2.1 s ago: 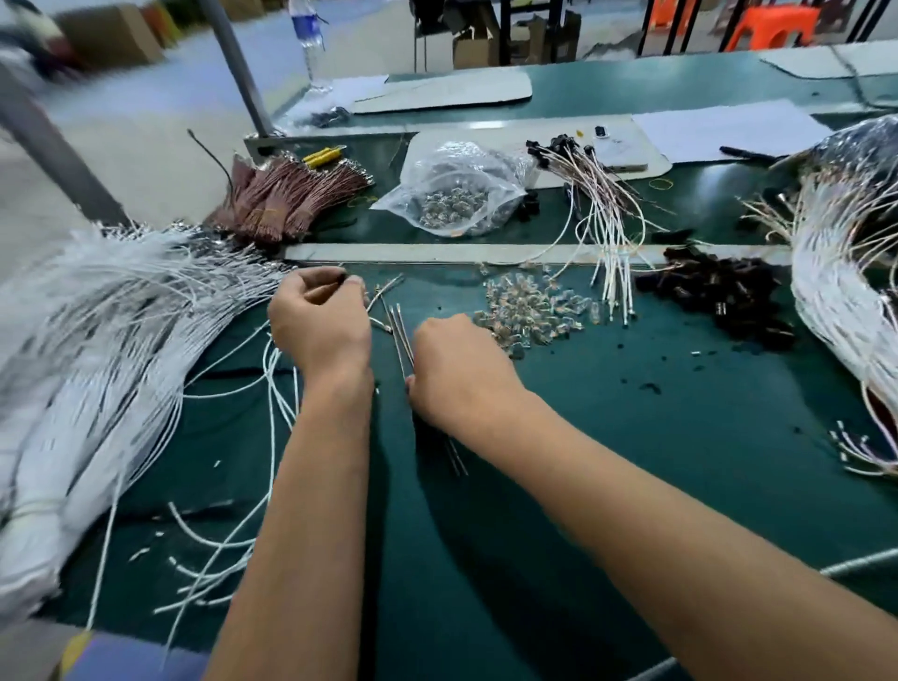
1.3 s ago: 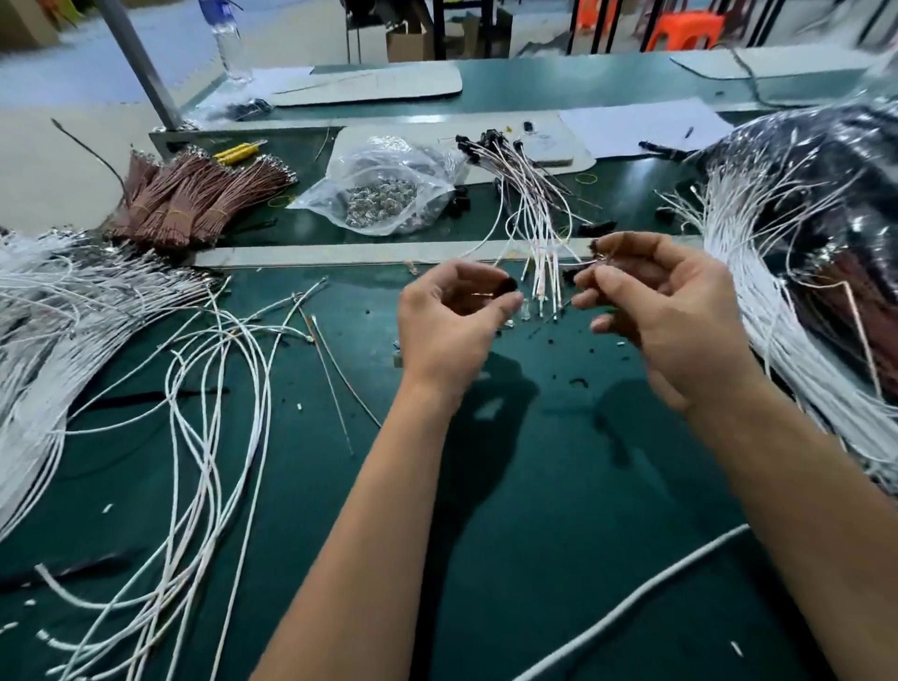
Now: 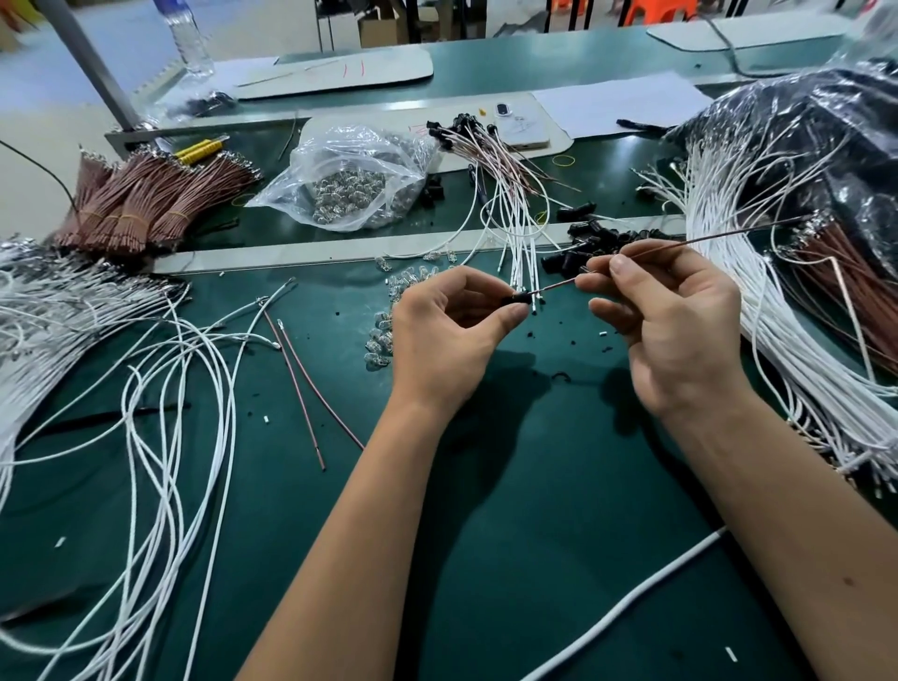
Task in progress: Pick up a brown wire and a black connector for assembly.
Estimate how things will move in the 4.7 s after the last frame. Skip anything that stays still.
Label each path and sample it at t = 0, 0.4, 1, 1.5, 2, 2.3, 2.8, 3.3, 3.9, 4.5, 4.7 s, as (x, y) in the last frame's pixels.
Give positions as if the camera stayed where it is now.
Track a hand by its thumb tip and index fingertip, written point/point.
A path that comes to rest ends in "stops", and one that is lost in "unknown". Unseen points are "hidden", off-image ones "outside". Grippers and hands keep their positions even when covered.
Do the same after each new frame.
small black connector: (521, 298) (520, 296) (524, 297) (527, 298) (523, 289) (526, 294) (548, 315) (509, 271) (292, 215) (58, 275) (85, 282)
brown wire: (671, 246) (662, 253) (668, 255) (671, 265) (660, 274) (658, 273) (711, 250) (488, 220) (388, 339) (172, 430) (195, 431)
white wire: hidden hidden hidden hidden hidden hidden hidden hidden hidden (235, 519) (294, 471)
left hand: (521, 314)/(506, 303) (524, 314)/(508, 304) (528, 313)/(513, 299) (533, 314)/(515, 299) (531, 302)/(492, 267) (531, 313)/(501, 280) (561, 331)/(543, 316) (528, 288)/(514, 275) (315, 215)/(298, 213) (95, 277)/(69, 278) (118, 285)/(99, 285)
right hand: (613, 259)/(625, 254) (576, 278)/(596, 267) (581, 277)/(603, 267) (578, 276)/(593, 271) (573, 281)/(586, 278) (564, 287)/(580, 282) (606, 248)/(566, 290) (528, 296)/(518, 327) (431, 406)/(467, 439) (218, 415)/(213, 417) (251, 409)/(250, 409)

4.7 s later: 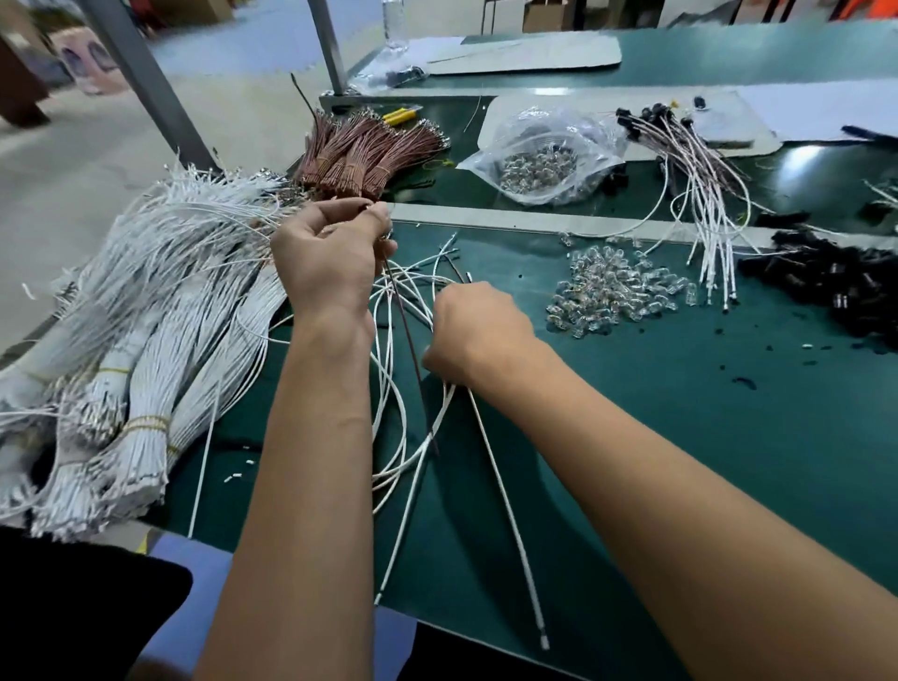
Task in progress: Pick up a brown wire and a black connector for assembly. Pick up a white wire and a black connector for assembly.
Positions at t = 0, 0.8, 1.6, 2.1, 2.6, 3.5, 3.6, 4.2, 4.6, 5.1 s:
small black connector: (369, 206) (756, 290) (738, 291) (749, 321) (751, 318) (765, 314) (764, 308) (767, 310) (757, 308) (760, 305)
brown wire: (411, 344) (685, 424) (694, 439) (695, 443) (693, 442) (685, 444) (688, 439) (659, 421) (653, 416) (645, 409)
white wire: (473, 400) (817, 267) (798, 264) outside outside outside outside outside outside outside
left hand: (388, 213)/(377, 211) (767, 311)/(750, 294) (747, 307)/(733, 289) (755, 348)/(754, 291) (758, 346)/(749, 294) (757, 344)/(754, 306) (748, 348)/(752, 303) (765, 338)/(763, 308) (758, 334)/(756, 307) (753, 329)/(753, 302)
right hand: (444, 340)/(454, 337) (848, 191)/(832, 206) (754, 318)/(749, 329) (835, 266)/(838, 267) (831, 267)/(838, 265) (842, 265)/(849, 270) (845, 266)/(849, 270) (842, 271)/(850, 274) (837, 274)/(848, 278) (824, 278)/(835, 284)

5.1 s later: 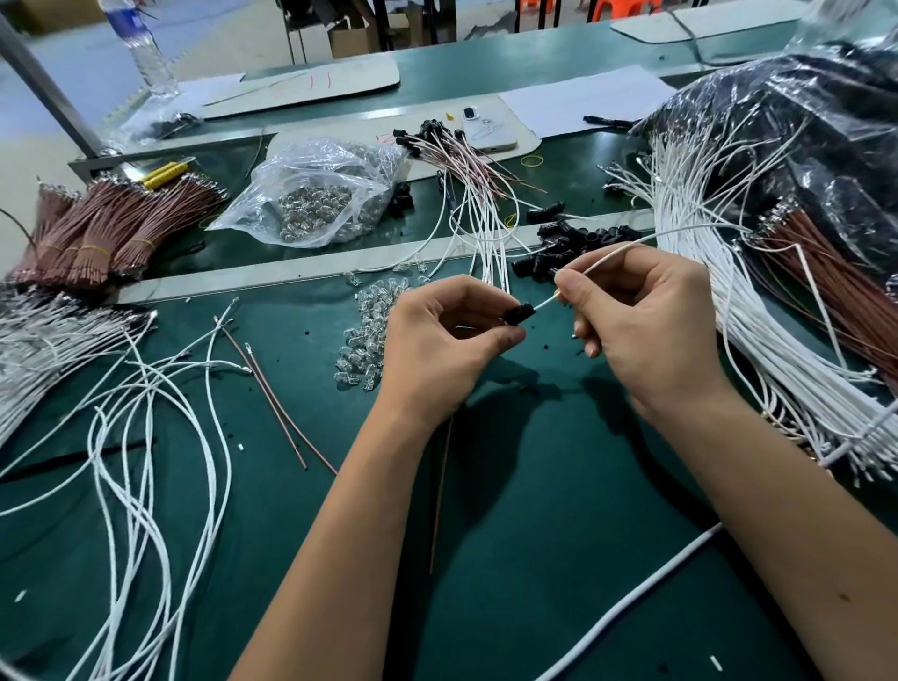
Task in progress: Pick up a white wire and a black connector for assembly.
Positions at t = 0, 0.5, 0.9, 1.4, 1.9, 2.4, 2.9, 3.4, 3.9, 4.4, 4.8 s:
small black connector: (518, 315) (520, 314) (527, 315) (535, 317) (514, 281) (471, 255) (476, 258) (490, 276) (511, 286) (502, 276) (467, 268)
brown wire: (446, 449) (465, 334) (466, 329) (480, 337) (525, 446) (494, 414) (483, 425) (502, 443) (475, 444) (499, 430) (503, 417)
white wire: (648, 236) (647, 254) (648, 252) (637, 256) (551, 190) (483, 294) (488, 305) (500, 337) (515, 431) (540, 479) (538, 483)
left hand: (519, 338)/(511, 314) (520, 340)/(507, 317) (525, 334)/(516, 312) (538, 338)/(527, 318) (520, 302)/(518, 287) (470, 268)/(483, 253) (473, 268)/(480, 257) (498, 289)/(498, 282) (514, 301)/(512, 297) (510, 290)/(505, 286) (475, 275)/(468, 273)
right hand: (557, 278)/(566, 282) (550, 289)/(563, 288) (541, 297)/(557, 300) (546, 273)/(518, 324) (520, 291)/(514, 333) (505, 426)/(530, 444) (504, 416)/(522, 459) (491, 347)/(505, 374) (493, 343)/(495, 377) (508, 317)/(516, 366) (495, 357)/(505, 397)

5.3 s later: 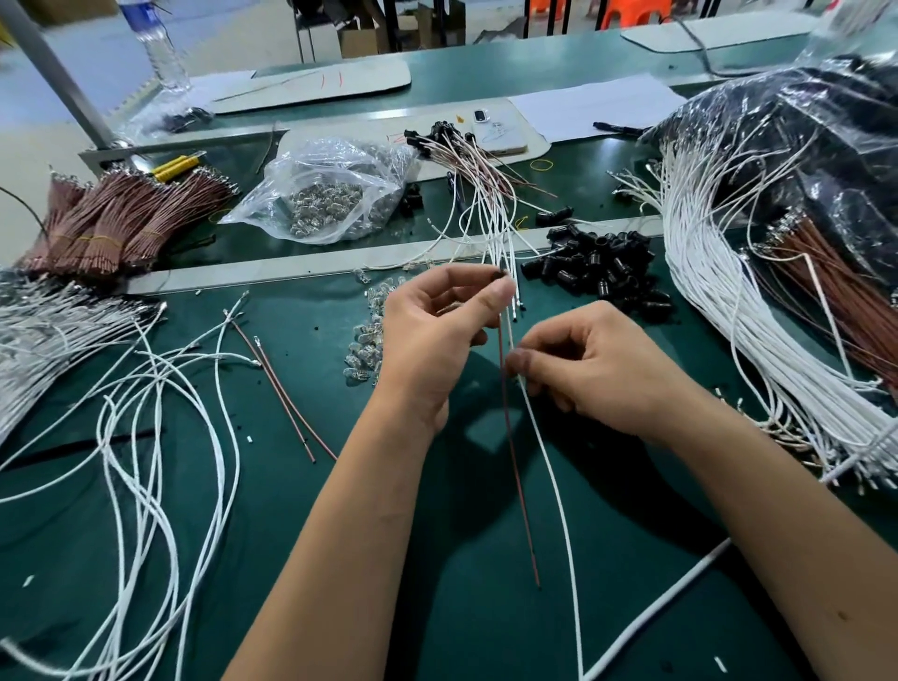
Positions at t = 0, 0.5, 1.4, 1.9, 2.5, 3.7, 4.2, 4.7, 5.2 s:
small black connector: (505, 282) (520, 290) (521, 318) (522, 318) (528, 311) (521, 310) (528, 310) stops
brown wire: (508, 428) (518, 435) (514, 443) (519, 436) (528, 431) (561, 432) (557, 437) stops
white wire: (557, 491) (577, 494) (568, 491) (572, 487) (588, 482) stops
left hand: (509, 290)/(504, 284) (528, 306)/(518, 298) (522, 300)/(523, 294) (526, 313)/(517, 300) (525, 299)/(514, 296) (519, 294)/(508, 291) (527, 294)/(514, 284) (528, 298)/(515, 287) (532, 303)/(504, 287)
right hand: (505, 354)/(515, 379) (508, 339)/(527, 361) (520, 335)/(524, 345) (527, 330)/(521, 334) (529, 317)/(518, 325) (529, 320)/(524, 323) (532, 318)/(524, 318) (529, 320)/(532, 319) (527, 328)/(522, 325)

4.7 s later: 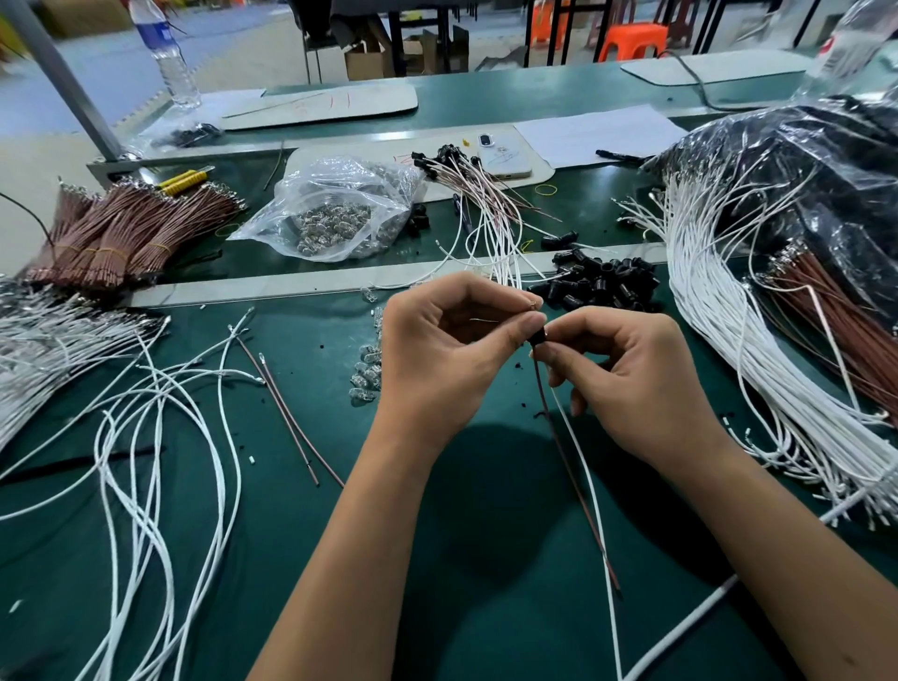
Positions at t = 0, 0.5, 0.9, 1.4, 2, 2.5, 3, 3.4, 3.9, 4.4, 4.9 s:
brown wire: (564, 463) (562, 467) (562, 470) (575, 471) (568, 478) (569, 475) (560, 481) stops
left hand: (538, 324)/(525, 313) (542, 329)/(515, 313) (534, 323)/(506, 318) (526, 320)/(494, 317) (523, 325)/(496, 319) (520, 321)/(496, 317) (530, 328)/(509, 318) (533, 335)/(503, 319) (538, 341)/(508, 324) stops
right hand: (538, 346)/(541, 344) (535, 353)/(530, 349) (533, 356)/(531, 355) (536, 354)/(534, 355) (527, 369)/(531, 379) (528, 364)/(527, 372) (521, 371)/(530, 383) (527, 366)/(533, 370) (529, 366)/(536, 363) (534, 360)/(531, 359) (522, 372)/(522, 368)

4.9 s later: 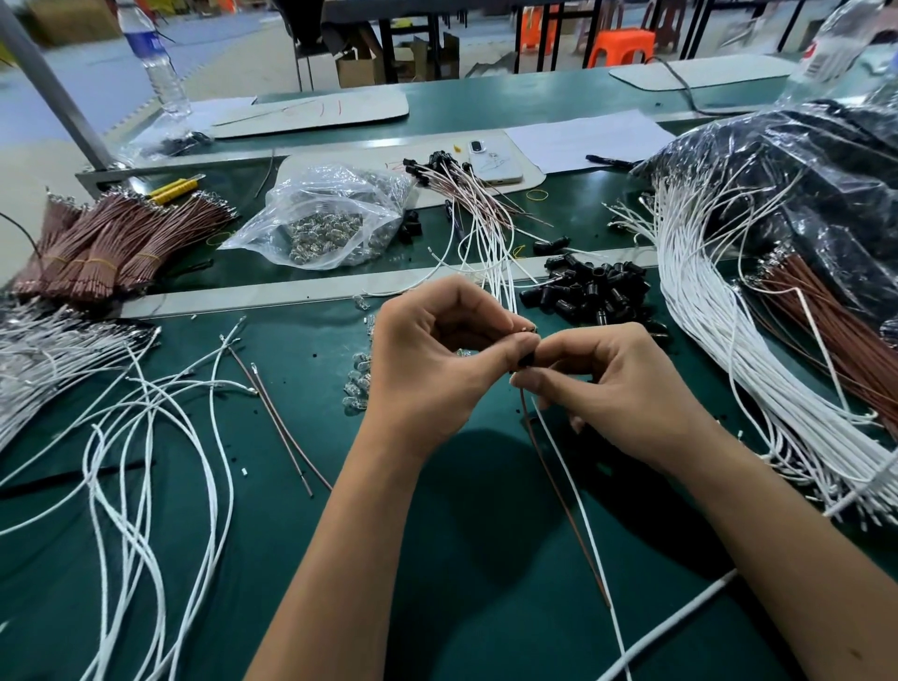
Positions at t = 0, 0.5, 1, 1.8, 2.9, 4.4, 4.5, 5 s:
small black connector: (526, 358) (536, 345) (539, 343) (547, 347) (543, 337) (549, 338) (555, 341) (562, 348)
left hand: (529, 346)/(505, 333) (542, 369)/(513, 326) (543, 375)/(517, 329) (561, 369)/(523, 323) (553, 360)/(519, 317) (559, 364)/(528, 317) (566, 365)/(534, 320) (575, 372)/(543, 326)
right hand: (516, 378)/(516, 375) (525, 371)/(529, 381) (525, 370)/(529, 378) (521, 373)/(527, 379) (531, 358)/(532, 359) (531, 357)/(538, 358) (537, 355)/(540, 355) (533, 360)/(544, 368)

